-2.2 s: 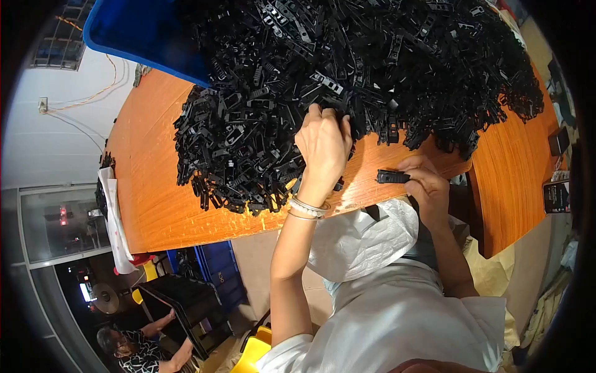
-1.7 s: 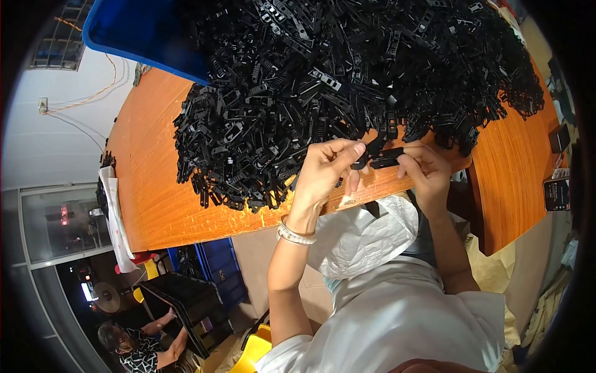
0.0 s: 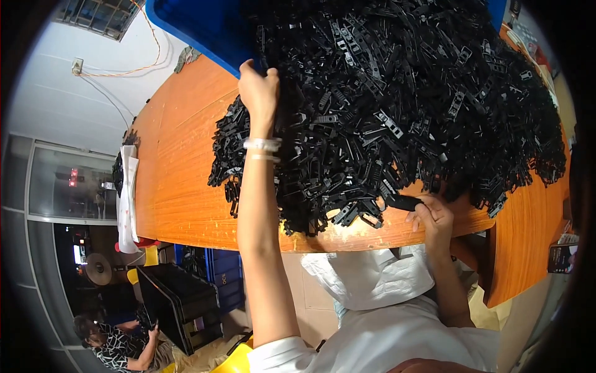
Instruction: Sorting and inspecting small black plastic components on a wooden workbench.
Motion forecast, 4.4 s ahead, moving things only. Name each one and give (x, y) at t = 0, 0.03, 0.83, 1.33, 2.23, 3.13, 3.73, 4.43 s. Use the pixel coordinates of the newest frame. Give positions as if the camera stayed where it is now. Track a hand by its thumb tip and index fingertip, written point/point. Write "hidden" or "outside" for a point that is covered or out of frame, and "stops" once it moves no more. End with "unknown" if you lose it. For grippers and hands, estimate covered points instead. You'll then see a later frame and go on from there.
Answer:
black plastic buckle base: (405, 202) (406, 201) (400, 226) (408, 242) hidden hidden hidden hidden
black plastic lever: (261, 65) (262, 65) (395, 211) (404, 238) hidden hidden hidden hidden
black plastic buckle frame: hidden hidden hidden hidden hidden (411, 230) (410, 237) (433, 239)
small black plastic insert: hidden hidden hidden hidden hidden (468, 211) (467, 216) (441, 240)
left hand: (277, 69)/(254, 66) (279, 72)/(262, 67) (395, 238)/(391, 205) (408, 255)/(409, 231) (388, 150)/(385, 147) (410, 238)/(413, 224) (410, 247)/(413, 230) (429, 248)/(431, 222)
right hand: (419, 206)/(412, 202) (420, 205)/(414, 201) (414, 227)/(416, 212) (420, 244)/(420, 228) (446, 206)/(446, 201) (436, 231)/(439, 227) (471, 224)/(472, 220) (447, 244)/(448, 240)

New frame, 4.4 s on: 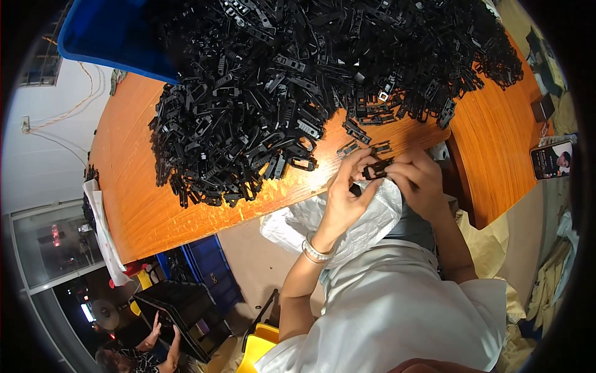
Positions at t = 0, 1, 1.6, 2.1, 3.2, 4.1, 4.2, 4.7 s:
black plastic buckle frame: (376, 170) (375, 167) (354, 131) (335, 137) (342, 137) (356, 133) (349, 132) (326, 157)
curved black plastic cover: hidden hidden (330, 126) (322, 138) hidden hidden hidden hidden
black plastic lever: hidden hidden hidden hidden hidden (195, 39) (250, 75) (320, 139)
left hand: (377, 182)/(367, 151) (327, 108)/(321, 109) (332, 132)/(333, 125) (348, 143)/(343, 135) (181, 33)/(183, 28) (184, 28)/(186, 36) (242, 53)/(246, 62) (325, 169)/(315, 132)
right hand: (395, 171)/(394, 166) (390, 171)/(385, 168) (369, 122)/(364, 120) (358, 139)/(357, 135) (363, 131)/(353, 127) (377, 128)/(369, 124) (369, 126)/(360, 120) (349, 157)/(345, 137)

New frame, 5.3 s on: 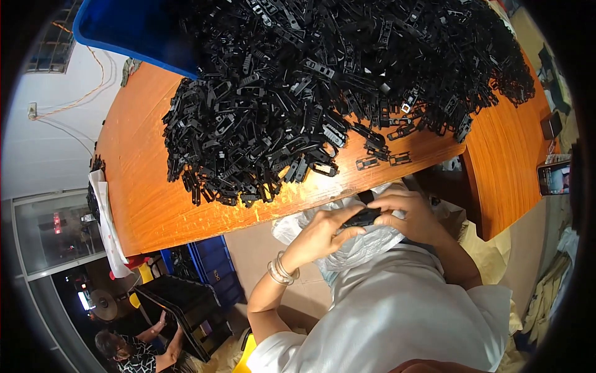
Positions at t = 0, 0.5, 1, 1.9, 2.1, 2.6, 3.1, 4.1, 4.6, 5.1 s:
black plastic buckle frame: (324, 169) (327, 174) (354, 191) (389, 177) (395, 168) (390, 174) (375, 169) (388, 156) (378, 163) (366, 159)
small black plastic insert: (367, 163) (372, 180) (364, 189) hidden hidden hidden hidden hidden hidden hidden
curved black plastic cover: hidden hidden hidden (366, 118) (369, 155) (367, 175) (365, 169) hidden hidden hidden
left hand: (363, 230)/(362, 207) (329, 188)/(326, 172) (352, 200)/(340, 181) (365, 131)/(368, 125) (356, 154)/(361, 144) (354, 171)/(360, 161) (374, 185)/(375, 172) (312, 67)/(312, 60) (202, 15)/(199, 18) (202, 19)/(199, 30)
right hand: (379, 218)/(373, 203) (367, 186)/(375, 177) (369, 198)/(367, 190) (402, 184)/(398, 181) (408, 169)/(402, 169) (406, 169)/(399, 172) (393, 174)/(393, 171) (406, 161)/(400, 154) (397, 167)/(390, 159) (387, 165)/(381, 156)

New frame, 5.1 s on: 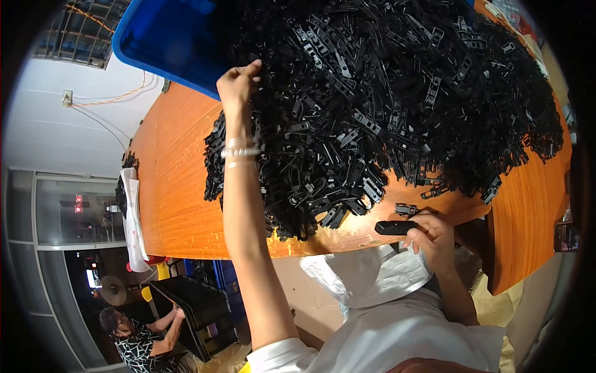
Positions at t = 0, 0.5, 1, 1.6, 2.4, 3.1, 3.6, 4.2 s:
black plastic buckle frame: (396, 228) (385, 234) (383, 256) hidden hidden hidden hidden hidden
black plastic lever: (255, 75) (376, 213) (379, 249) hidden hidden hidden hidden hidden
black plastic buckle frame: hidden hidden hidden (337, 223) (350, 224) (362, 229) (387, 256) (387, 265)
small black plastic insert: (427, 218) (427, 218) (427, 218) (427, 218) (429, 215) (427, 217) (399, 264) (394, 261)
left hand: (260, 63)/(257, 74) (366, 211)/(375, 199) (381, 264)/(381, 242) (341, 230)/(336, 226) (348, 230)/(346, 229) (358, 231)/(352, 221) (378, 250)/(396, 234) (380, 260)/(391, 229)
right hand: (412, 233)/(409, 224) (404, 240)/(403, 224) (402, 258)/(395, 241) (405, 253)/(403, 246) (437, 229)/(438, 225) (434, 231)/(435, 227) (412, 263)/(408, 262) (401, 266)/(394, 257)

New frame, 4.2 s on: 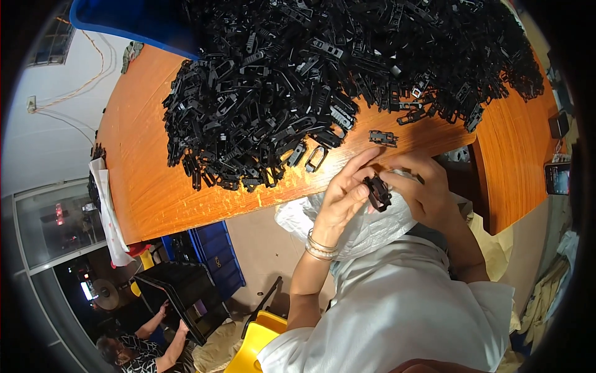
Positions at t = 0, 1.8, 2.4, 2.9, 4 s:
black plastic buckle frame: (376, 191) (433, 141) (391, 126) (379, 112) (390, 134)
curved black plastic cover: hidden (364, 66) (377, 128) hidden hidden
left hand: (366, 184)/(373, 149) (363, 78)/(361, 73) (399, 129)/(400, 131) (369, 99)/(368, 102) (347, 109)/(316, 57)
right hand: (394, 190)/(384, 178) (443, 151)/(439, 149) (414, 137)/(414, 130) (403, 116)/(395, 100) (414, 139)/(403, 123)

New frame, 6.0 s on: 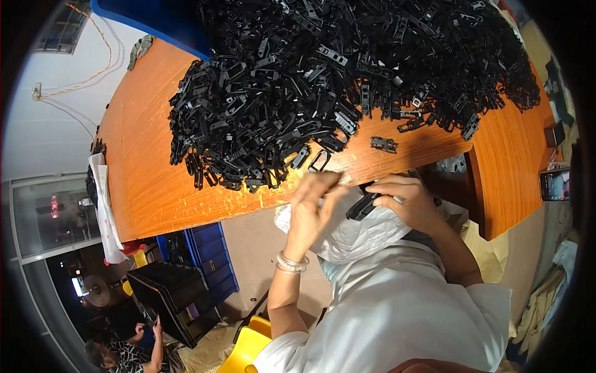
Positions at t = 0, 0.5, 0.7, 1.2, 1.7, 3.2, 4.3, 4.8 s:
black plastic buckle frame: (319, 161) (337, 170) (343, 173) (354, 182) (392, 179) (387, 139) (400, 118) (384, 141)
small black plastic insert: (384, 145) (376, 143) (380, 131) (359, 178) hidden hidden hidden hidden
left hand: (344, 196)/(338, 178) (344, 179)/(337, 175) (340, 174)/(336, 162) (342, 172)/(363, 173) (358, 150)/(362, 146) (357, 121)/(377, 127) (240, 19)/(239, 17) (242, 3)/(235, 2)
right hand: (384, 198)/(376, 185) (385, 144)/(384, 132) (383, 140)/(381, 125) (375, 192)/(366, 184) (399, 186)/(399, 174) (402, 140)/(399, 138) (416, 116)/(408, 109) (404, 136)/(399, 131)

